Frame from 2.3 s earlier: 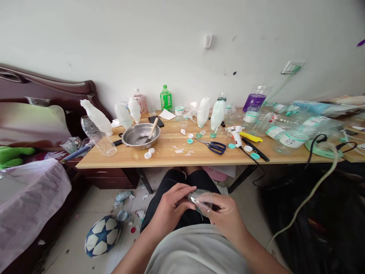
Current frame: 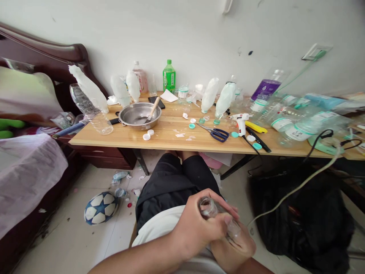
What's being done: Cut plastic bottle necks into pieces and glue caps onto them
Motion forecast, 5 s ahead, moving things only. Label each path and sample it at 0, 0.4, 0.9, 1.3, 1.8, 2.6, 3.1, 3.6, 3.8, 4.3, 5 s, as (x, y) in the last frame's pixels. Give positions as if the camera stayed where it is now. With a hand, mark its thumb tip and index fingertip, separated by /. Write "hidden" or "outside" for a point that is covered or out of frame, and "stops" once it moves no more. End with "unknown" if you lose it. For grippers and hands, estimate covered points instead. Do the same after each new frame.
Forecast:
clear plastic bottle top piece: (221, 218) (221, 217) (213, 204) (214, 204) (207, 195) (189, 190) (188, 184) (187, 180) (190, 183) (192, 188) (192, 185)
left hand: (239, 221)/(228, 212) (237, 220)/(227, 210) (213, 216)/(209, 187) (210, 216)/(207, 183) (218, 233)/(201, 177) (184, 191)/(193, 178) (182, 189)/(191, 175) (177, 180)/(183, 166) (178, 190)/(188, 168) (181, 192)/(191, 170) (181, 187)/(186, 169)

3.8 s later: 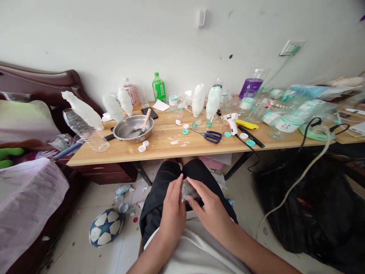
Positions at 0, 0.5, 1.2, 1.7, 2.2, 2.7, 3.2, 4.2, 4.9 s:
clear plastic bottle top piece: (188, 190) (190, 195) (191, 192) (175, 190) (179, 206) (183, 213) (184, 196) (178, 194) (176, 189)
left hand: (178, 199)/(184, 176) (181, 201)/(187, 177) (181, 195)/(183, 176) (173, 189)/(174, 173) (188, 202)/(187, 195) (192, 216)/(192, 206) (186, 197)/(186, 190) (178, 188)/(178, 187) (177, 180)/(176, 180)
right hand: (191, 196)/(186, 179) (196, 193)/(188, 180) (194, 187)/(187, 179) (187, 199)/(183, 178) (183, 209)/(184, 196) (194, 211)/(190, 201) (193, 201)/(192, 189) (187, 208)/(173, 201) (182, 207)/(173, 201)

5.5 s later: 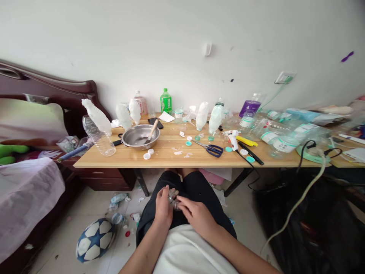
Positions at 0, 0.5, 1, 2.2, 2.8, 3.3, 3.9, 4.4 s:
clear plastic bottle top piece: (172, 197) (167, 196) (162, 195) (173, 156) (174, 153) (175, 155) stops
blue-handled scissors: (209, 148) (209, 148) (209, 148) (207, 147) (205, 149) (201, 157) (202, 158) (197, 168)
small clear bottle neck ring: (176, 205) (173, 204) (180, 152) (175, 144) stops
left hand: (169, 186)/(168, 188) (161, 188)/(164, 189) (162, 188)/(160, 185) (179, 160)/(175, 150) (180, 154)/(175, 148) (180, 157)/(175, 150) (178, 161)/(175, 149) (177, 163)/(173, 144)
right hand: (183, 203)/(175, 198) (174, 206)/(174, 201) (181, 159)/(183, 157) (208, 150)/(211, 149) (209, 155)/(205, 149) (202, 161)/(202, 164) (207, 163)/(204, 162) (197, 176)/(203, 169)

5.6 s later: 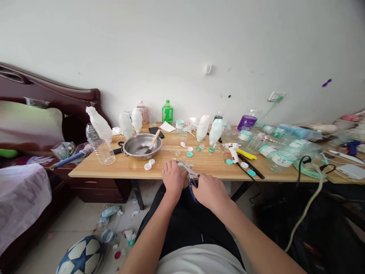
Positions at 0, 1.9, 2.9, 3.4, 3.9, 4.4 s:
clear plastic bottle top piece: (181, 168) hidden (182, 199) (181, 196) (183, 196) (180, 198)
blue-handled scissors: (192, 180) (202, 196) (204, 223) (206, 221) (209, 228) (206, 229)
right hand: (193, 182)/(200, 184) (205, 204)/(208, 203) (199, 229)/(206, 237) (206, 233)/(208, 231) (206, 236)/(215, 243) (211, 236)/(216, 241)

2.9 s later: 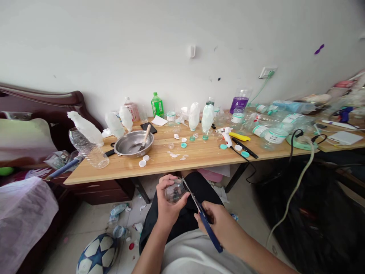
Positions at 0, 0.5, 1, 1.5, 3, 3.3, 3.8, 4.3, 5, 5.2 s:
clear plastic bottle top piece: (175, 191) (173, 188) (175, 188) (173, 190) (177, 190) (179, 192) (190, 206) (190, 204) (187, 206) (187, 215)
blue-handled scissors: (200, 209) (202, 207) (205, 213) (202, 214) (204, 211) (207, 212) (213, 214) (219, 211) (218, 216) (219, 214)
left hand: (187, 192)/(173, 184) (179, 192)/(167, 180) (181, 193)/(170, 180) (179, 190)/(170, 185) (182, 189)/(175, 183) (182, 189)/(176, 184) (187, 190)/(191, 194) (184, 190)/(190, 194) (182, 194)/(188, 190) (185, 195)/(195, 199)
right hand: (196, 215)/(203, 221) (201, 218)/(204, 216) (203, 221)/(211, 226) (207, 219)/(212, 224) (209, 215)/(212, 217) (207, 215)/(213, 219) (214, 220)/(219, 223) (218, 215)/(226, 221) (227, 227)/(221, 215) (228, 222)/(224, 214)

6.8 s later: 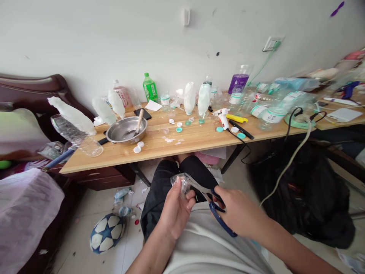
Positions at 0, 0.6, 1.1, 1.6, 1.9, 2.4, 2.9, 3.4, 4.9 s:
blue-handled scissors: (210, 199) (209, 202) (209, 201) (213, 202) (210, 205) (208, 205) (210, 204) (207, 202) (205, 204)
left hand: (181, 177)/(185, 183) (183, 179)/(185, 185) (183, 178)/(183, 184) (184, 180)/(178, 172) (188, 182)/(179, 176) (185, 180)/(177, 176) (179, 180)/(175, 175) (181, 180)/(177, 177) (189, 190)/(175, 179)
right hand: (216, 208)/(219, 207) (217, 210)/(222, 212) (216, 211)/(221, 213) (212, 212)/(219, 212) (211, 212)/(216, 210) (211, 213)/(218, 217) (208, 213)/(213, 213) (211, 210)/(213, 208) (204, 210)/(209, 212)

